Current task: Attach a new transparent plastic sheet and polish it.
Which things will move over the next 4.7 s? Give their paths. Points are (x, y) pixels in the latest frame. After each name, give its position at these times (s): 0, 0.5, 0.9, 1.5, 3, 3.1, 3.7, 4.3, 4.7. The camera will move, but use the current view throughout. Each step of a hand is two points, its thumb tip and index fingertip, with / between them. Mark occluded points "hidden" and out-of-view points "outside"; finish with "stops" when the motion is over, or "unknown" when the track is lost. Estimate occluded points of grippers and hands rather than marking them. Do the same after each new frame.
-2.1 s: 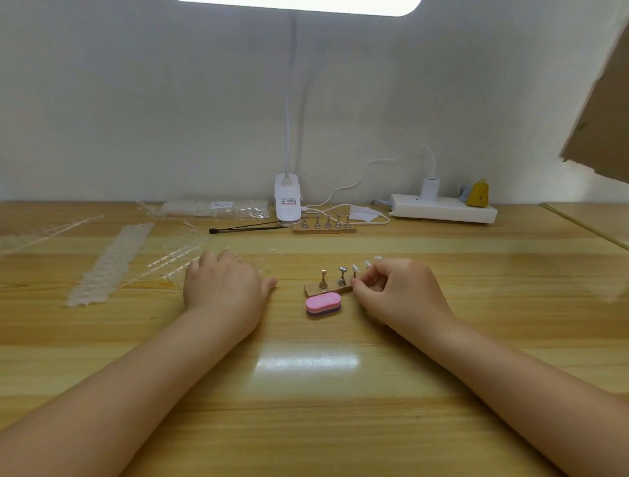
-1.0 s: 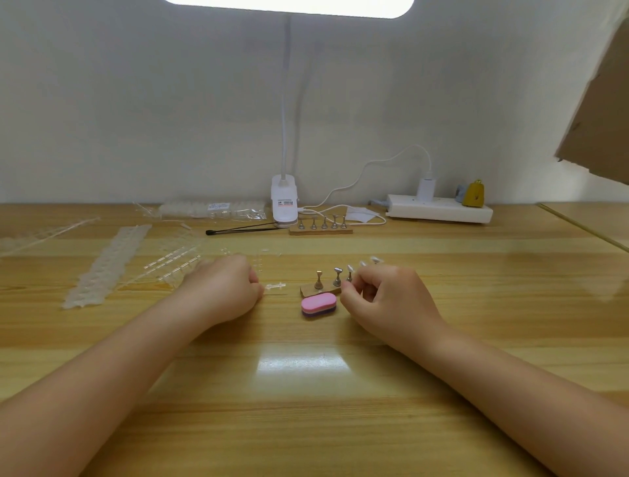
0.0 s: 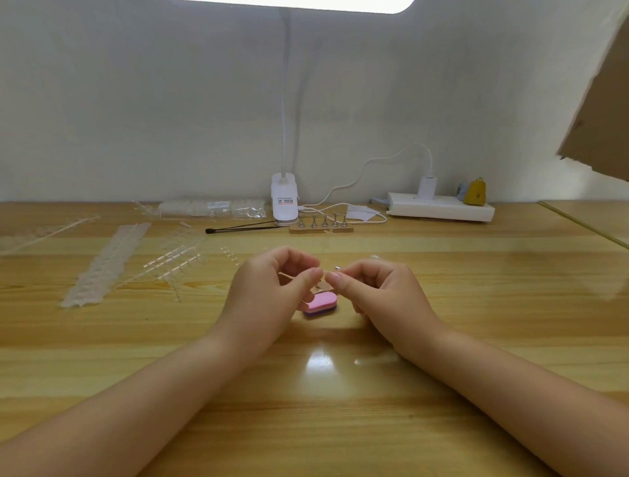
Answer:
pink oval nail buffer: (319, 302) (319, 302) (323, 301) (355, 278) (309, 255) (348, 276) (335, 267) (328, 262) (363, 295)
transparent plastic nail tip: (324, 275) (332, 280) (332, 271) hidden (344, 260) hidden hidden hidden hidden
left hand: (319, 270)/(319, 263) (283, 255)/(288, 252) (327, 286)/(319, 279) (329, 274)/(353, 260) (293, 257)/(325, 249) (321, 264)/(356, 269) (309, 259)/(342, 262) (301, 258)/(335, 256) (334, 273)/(369, 286)
right hand: (327, 274)/(328, 285) (329, 279)/(334, 292) (330, 271)/(333, 282) (336, 273)/(339, 281) (343, 262)/(348, 275) (340, 265)/(341, 277) (330, 281)/(337, 285) (332, 278)/(340, 285) (330, 290)/(341, 293)

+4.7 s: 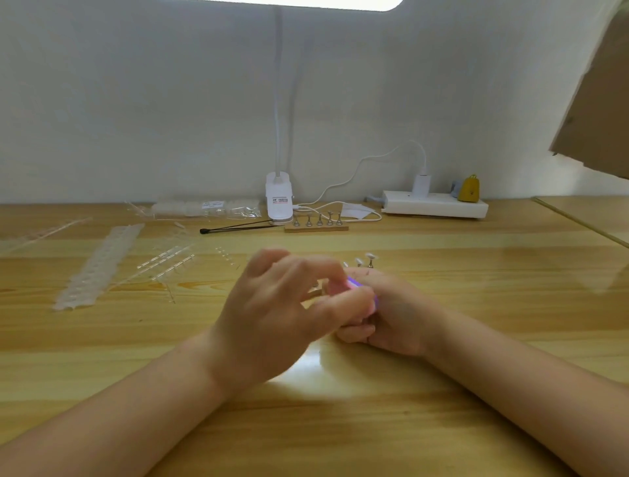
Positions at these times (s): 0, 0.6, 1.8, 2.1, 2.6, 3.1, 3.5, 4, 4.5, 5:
pink oval nail buffer: (356, 293) (338, 283) (288, 243) (282, 280) (285, 290) (285, 290) (290, 294) (280, 270) (359, 298) (301, 255)
transparent plastic nail tip: hidden hidden (334, 264) (335, 261) (329, 273) (324, 278) (315, 281) (330, 269) (332, 270) (334, 272)
left hand: (327, 272)/(362, 283) (317, 266)/(351, 274) (265, 255)/(288, 237) (283, 274)/(281, 265) (331, 278)/(339, 270) (341, 286)/(318, 279) (312, 261)/(286, 257) (289, 259)/(282, 259) (334, 288)/(349, 281) (290, 257)/(297, 247)
right hand: (324, 288)/(335, 291) (328, 263)/(326, 280) (333, 261)/(343, 283) (333, 256)/(346, 283) (329, 262)/(330, 286) (323, 263)/(324, 290) (323, 283)/(315, 283) (331, 268)/(325, 276) (333, 280)/(339, 285) (335, 272)/(342, 282)

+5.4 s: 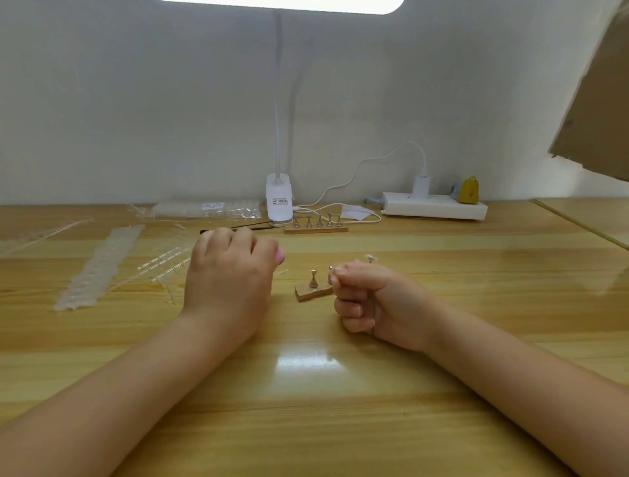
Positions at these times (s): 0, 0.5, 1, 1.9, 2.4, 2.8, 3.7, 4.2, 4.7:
pink oval nail buffer: (279, 257) hidden hidden hidden (275, 292) stops
wooden nail stand with metal pegs: (317, 291) (317, 291) (317, 291) (341, 288) (325, 294) (317, 302) stops
transparent plastic nail tip: (332, 272) (331, 273) (316, 275) (322, 292) (316, 271) (318, 276) stops
left hand: (268, 254)/(263, 255) (328, 275)/(318, 264) (329, 281)/(320, 280) (332, 294)/(313, 293) (324, 276)/(315, 270) (327, 281)/(320, 273) (327, 282)/(328, 256) (327, 283)/(320, 261) (326, 287)/(327, 265)
right hand: (331, 274)/(338, 287) (325, 275)/(332, 285) (325, 264)/(320, 285) (336, 270)/(337, 273) (331, 276)/(331, 280) (322, 284)/(318, 283) stops

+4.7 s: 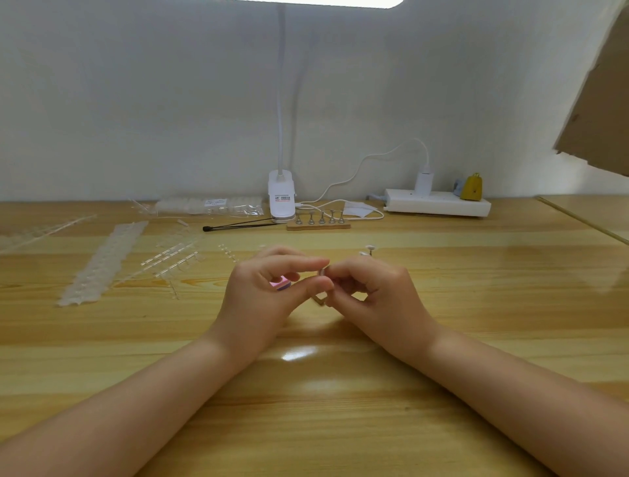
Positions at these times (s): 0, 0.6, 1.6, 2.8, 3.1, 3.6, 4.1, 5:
pink oval nail buffer: (280, 283) (280, 283) (280, 283) (280, 283) (280, 283) hidden hidden (292, 254)
clear plastic nail tip strip: hidden hidden hidden hidden (277, 278) (322, 250) (320, 246) hidden
transparent plastic nail tip: (323, 271) (326, 267) (323, 267) (343, 266) (343, 266) hidden hidden hidden
left hand: (329, 283)/(330, 261) (325, 267)/(324, 266) (325, 280)/(325, 259) (270, 276)/(269, 276) (263, 272)/(262, 275) (319, 263)/(319, 254) (317, 261)/(318, 260) (304, 248)/(300, 248)
right hand: (326, 282)/(321, 281) (332, 274)/(327, 269) (328, 279)/(322, 274) (345, 274)/(345, 281) (338, 278)/(348, 295) (325, 273)/(322, 279) (323, 270)/(322, 277) (336, 261)/(331, 273)

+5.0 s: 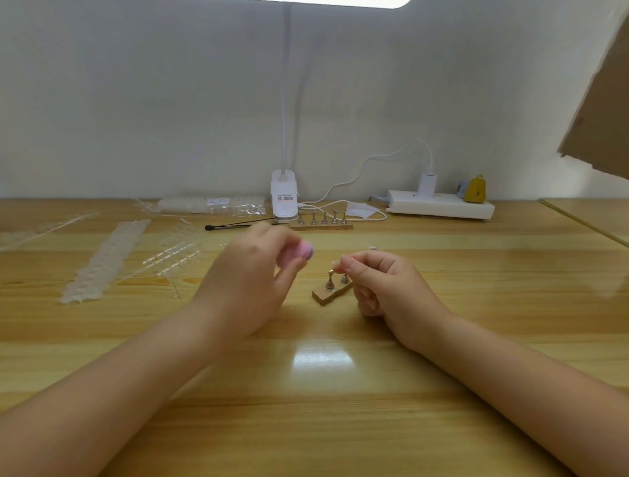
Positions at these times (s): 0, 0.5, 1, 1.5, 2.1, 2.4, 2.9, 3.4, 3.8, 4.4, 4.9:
pink oval nail buffer: (297, 254) (351, 288) (321, 262) (329, 272) (344, 279) (354, 287) (333, 264) (317, 260) (300, 255) (296, 295) (296, 295)
transparent plastic nail tip: (335, 268) (336, 267) (336, 267) hidden hidden hidden (342, 261) (343, 262) (343, 263) (334, 270) (314, 262)
left hand: (308, 248)/(303, 248) (336, 286)/(351, 269) (331, 271)/(330, 258) (322, 283)/(339, 266) (326, 285)/(351, 273) (340, 288)/(353, 271) (331, 273)/(337, 252) (310, 276)/(329, 258) (294, 259)/(293, 250) (334, 278)/(340, 263) (314, 266)/(315, 254)
right hand: (339, 262)/(334, 274) (340, 268)/(342, 280) (345, 267)/(341, 271) (341, 270)/(343, 280) (342, 272)/(342, 280) (338, 272)/(343, 276) (344, 268)/(341, 273) (341, 269)/(345, 279) (337, 265)/(343, 278) (333, 269)/(323, 282) (339, 271)/(345, 288)

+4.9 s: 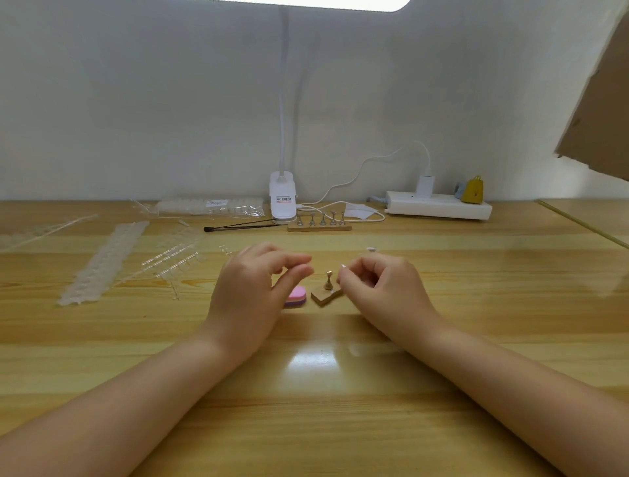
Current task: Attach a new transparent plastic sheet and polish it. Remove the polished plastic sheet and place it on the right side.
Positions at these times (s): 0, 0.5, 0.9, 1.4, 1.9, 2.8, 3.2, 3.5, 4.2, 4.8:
wooden nail stand with metal pegs: (329, 292) (326, 295) (324, 298) (323, 298) (324, 299) (337, 289) (344, 284) (346, 283) (492, 214) outside
transparent plastic nail tip: (313, 264) (321, 270) (324, 273) (323, 269) (327, 276) (331, 276) (331, 275) (332, 277) hidden hidden
left hand: (312, 267)/(313, 255) (319, 274)/(319, 263) (322, 274)/(320, 269) (318, 273)/(321, 264) (326, 278)/(329, 264) (303, 265)/(314, 265) (303, 274)/(316, 267) (305, 275)/(316, 266) (365, 250)/(372, 244) (432, 259)/(427, 256)
right hand: (337, 272)/(343, 289) (323, 276)/(324, 279) (327, 278)/(323, 277) (326, 281)/(321, 280) (331, 283)/(331, 286) (354, 271)/(367, 293) (369, 280)/(364, 253) (369, 276)/(367, 250) (501, 235)/(519, 236) (625, 251)/outside

